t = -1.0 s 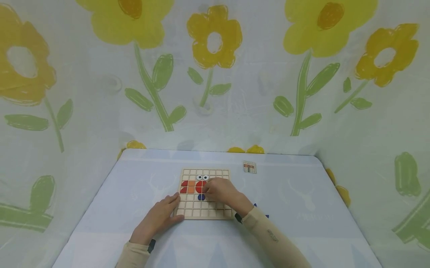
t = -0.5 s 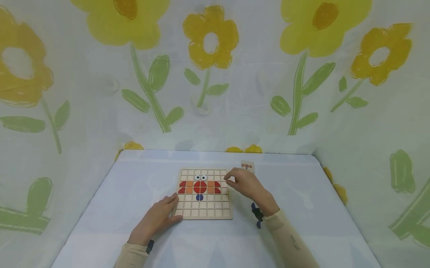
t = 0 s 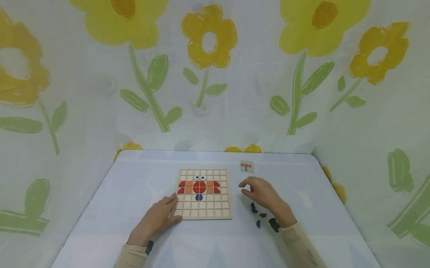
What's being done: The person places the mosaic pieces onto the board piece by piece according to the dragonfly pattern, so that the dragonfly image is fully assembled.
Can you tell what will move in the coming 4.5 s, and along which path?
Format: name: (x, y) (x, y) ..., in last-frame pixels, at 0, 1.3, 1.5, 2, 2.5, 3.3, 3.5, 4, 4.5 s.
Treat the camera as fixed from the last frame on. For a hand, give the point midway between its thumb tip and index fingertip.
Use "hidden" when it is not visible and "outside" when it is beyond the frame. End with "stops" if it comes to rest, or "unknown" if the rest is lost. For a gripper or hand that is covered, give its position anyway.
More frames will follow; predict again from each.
blue semicircle mosaic piece: (253, 205) (253, 205) (252, 204) (246, 200) (230, 197) (201, 198) (197, 204) stops
right hand: (240, 192) (252, 208) (251, 208) (244, 203) (228, 200) (197, 203) (194, 207) stops

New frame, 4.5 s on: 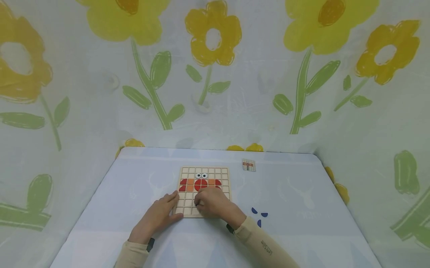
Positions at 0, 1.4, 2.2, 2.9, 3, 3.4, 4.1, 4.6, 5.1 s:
right hand: (194, 207) (200, 202) (246, 197) (270, 211) (269, 214) (263, 217) stops

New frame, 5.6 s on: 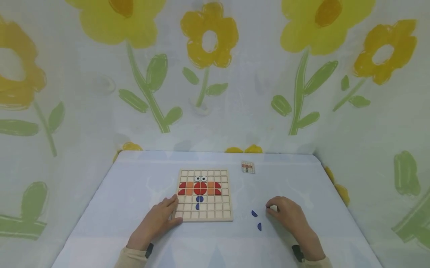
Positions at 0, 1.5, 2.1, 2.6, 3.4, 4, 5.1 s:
blue semicircle mosaic piece: (268, 207) (220, 192) (202, 193) (202, 203) stops
right hand: (266, 211) (217, 195) (200, 195) (198, 209) (197, 210) (210, 204) (252, 214)

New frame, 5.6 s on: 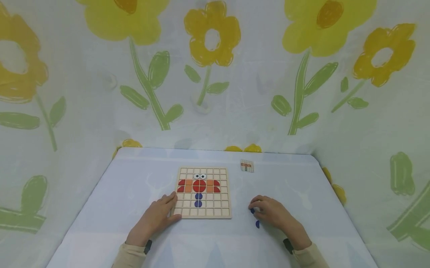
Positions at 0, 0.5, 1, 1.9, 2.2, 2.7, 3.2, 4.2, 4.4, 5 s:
blue semicircle mosaic piece: (253, 211) (252, 210) (252, 211) (239, 197) (227, 191) (206, 195) (196, 206) (196, 211) stops
right hand: (251, 214) (251, 215) (250, 215) (237, 201) (225, 194) (204, 197) (193, 209) (191, 215) stops

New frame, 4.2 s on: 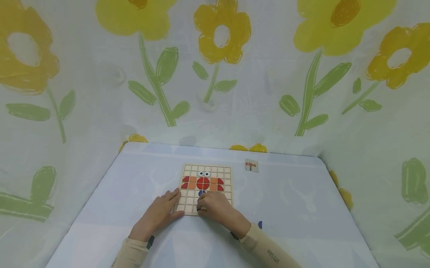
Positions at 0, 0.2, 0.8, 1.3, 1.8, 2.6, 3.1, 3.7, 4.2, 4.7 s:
right hand: (194, 212) (194, 212) (194, 212) (196, 212) (221, 204) (255, 224) stops

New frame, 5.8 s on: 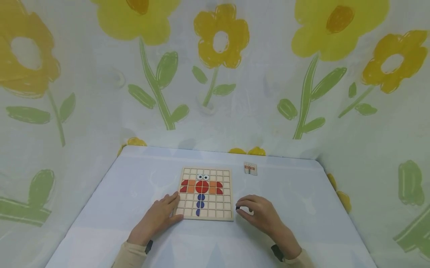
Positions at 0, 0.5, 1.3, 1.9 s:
blue semicircle mosaic piece: (238, 208) (224, 204) (206, 210) (202, 212)
right hand: (236, 211) (221, 207) (202, 214) (199, 216)

